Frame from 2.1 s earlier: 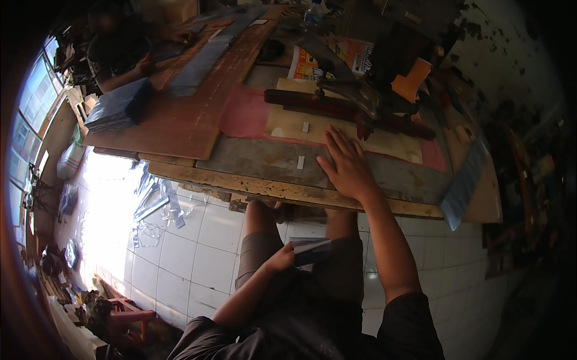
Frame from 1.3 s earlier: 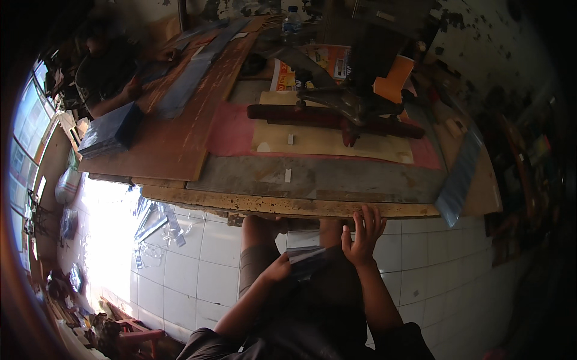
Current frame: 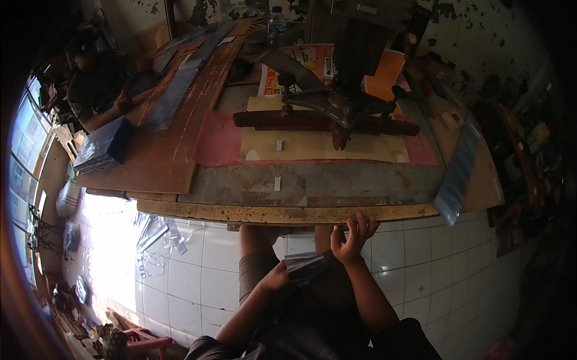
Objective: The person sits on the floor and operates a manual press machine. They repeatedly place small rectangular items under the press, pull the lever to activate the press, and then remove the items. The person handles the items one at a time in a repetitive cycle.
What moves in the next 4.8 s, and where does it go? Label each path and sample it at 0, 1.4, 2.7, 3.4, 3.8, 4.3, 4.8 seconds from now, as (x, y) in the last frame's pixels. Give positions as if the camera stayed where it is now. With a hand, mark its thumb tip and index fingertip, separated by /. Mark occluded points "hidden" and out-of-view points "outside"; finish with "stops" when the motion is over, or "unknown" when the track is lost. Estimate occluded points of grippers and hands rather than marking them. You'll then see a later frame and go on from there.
stack of clear plastic sheets: (304, 268) (314, 264) (315, 265) (315, 263) (316, 265) (312, 263) (310, 261)
right hand: (336, 229)/(348, 219) (310, 131)/(314, 116) (306, 127)/(311, 115) (313, 142)/(311, 131) (305, 157)/(305, 138) (305, 174)/(306, 151) (303, 165)/(304, 142)

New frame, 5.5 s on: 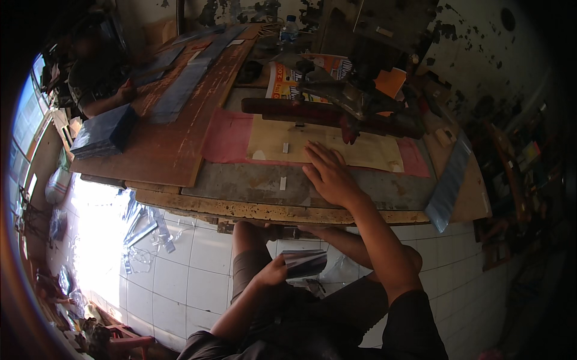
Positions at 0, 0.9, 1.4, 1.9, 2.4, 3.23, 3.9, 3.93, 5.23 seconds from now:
stack of clear plastic sheets: (305, 264) (302, 264) (301, 264) (297, 266) (302, 264) (300, 266) (309, 273) (312, 272) (319, 276)
left hand: (295, 265)/(303, 255) (292, 266)/(301, 257) (290, 266)/(299, 255) (291, 268)/(301, 258) (295, 265)/(303, 257) (293, 268)/(302, 256) (298, 276)/(312, 263) (299, 277)/(313, 264) (317, 274)/(330, 267)
right hand: (307, 169)/(309, 148) (307, 171)/(309, 150) (306, 172)/(309, 149) (315, 223)/(314, 199) (323, 273)/(321, 255) (310, 274)/(309, 270) (318, 280)/(320, 276) (320, 281)/(322, 277) (399, 153)/(392, 147)

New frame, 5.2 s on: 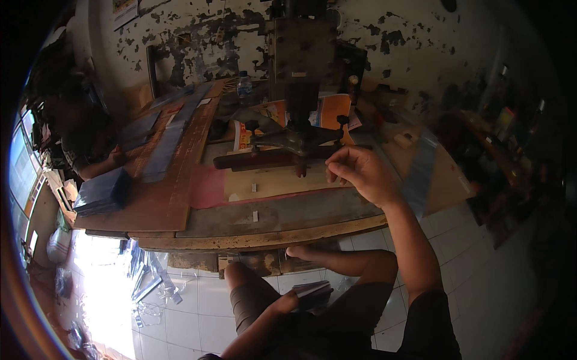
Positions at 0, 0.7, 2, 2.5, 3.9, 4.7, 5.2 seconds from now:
stack of clear plastic sheets: (312, 295) (315, 300) (301, 281) (299, 274) (329, 322) stops
clear plastic sheet: (335, 184) (339, 155) (351, 306) hidden hidden hidden hidden
left hand: (309, 293)/(320, 285) (305, 301)/(316, 293) (294, 282)/(303, 267) (283, 289)/(307, 266) (305, 334)/(301, 333) (308, 330)/(307, 328) (310, 328)/(308, 326)
right hand: (331, 167)/(328, 164) (337, 140)/(337, 136) (370, 296)/(362, 292) (321, 305)/(319, 303) (344, 219)/(345, 214) (335, 199)/(334, 184) (334, 197)/(335, 188)

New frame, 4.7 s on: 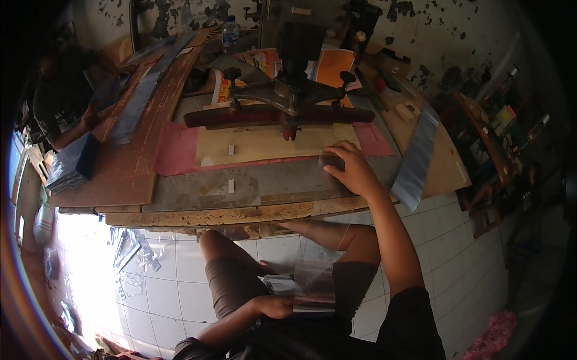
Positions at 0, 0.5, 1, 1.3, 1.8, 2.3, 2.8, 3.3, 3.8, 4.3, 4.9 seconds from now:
stack of clear plastic sheets: (312, 303) (312, 303) (311, 296) (315, 295) (309, 287) (304, 273) (278, 254) (274, 262) (275, 264) (277, 274) (273, 268)
clear plastic sheet: (323, 238) (322, 238) (320, 241) (310, 251) (312, 255) (317, 270) (321, 315) hidden hidden hidden hidden
left hand: (289, 311)/(287, 308) (291, 309)/(288, 306) (291, 304)/(306, 296) (288, 305)/(298, 302) (291, 298)/(293, 298) (292, 285)/(305, 272) (271, 245)/(291, 237) (268, 253)/(285, 249) (270, 260)/(288, 252) (255, 277)/(291, 262) (251, 274)/(288, 257)
right hand: (328, 169)/(328, 152) (326, 166)/(329, 155) (334, 177)/(335, 177) (326, 240)/(328, 237) (315, 233)/(318, 231) (328, 271)/(326, 267) outside (269, 163)/(245, 142) (261, 181)/(258, 161) (262, 199)/(260, 176) (256, 182)/(257, 160)

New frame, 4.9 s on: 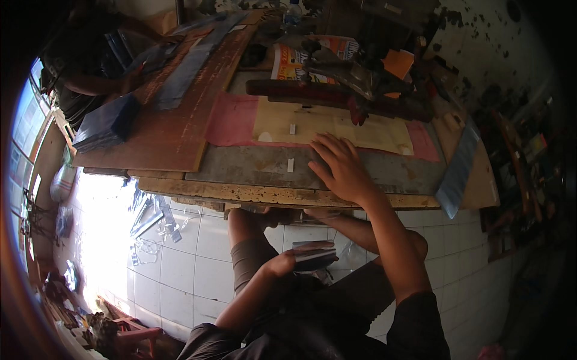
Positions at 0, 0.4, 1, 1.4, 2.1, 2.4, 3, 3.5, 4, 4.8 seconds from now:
right hand: (314, 166)/(317, 144) (310, 159)/(314, 136) (311, 158)/(315, 135) (311, 158)/(315, 135) (309, 161)/(314, 135) (309, 162)/(314, 134) (308, 161)/(315, 134) (308, 161)/(315, 134) (351, 216)/(358, 195) (348, 215)/(362, 203)

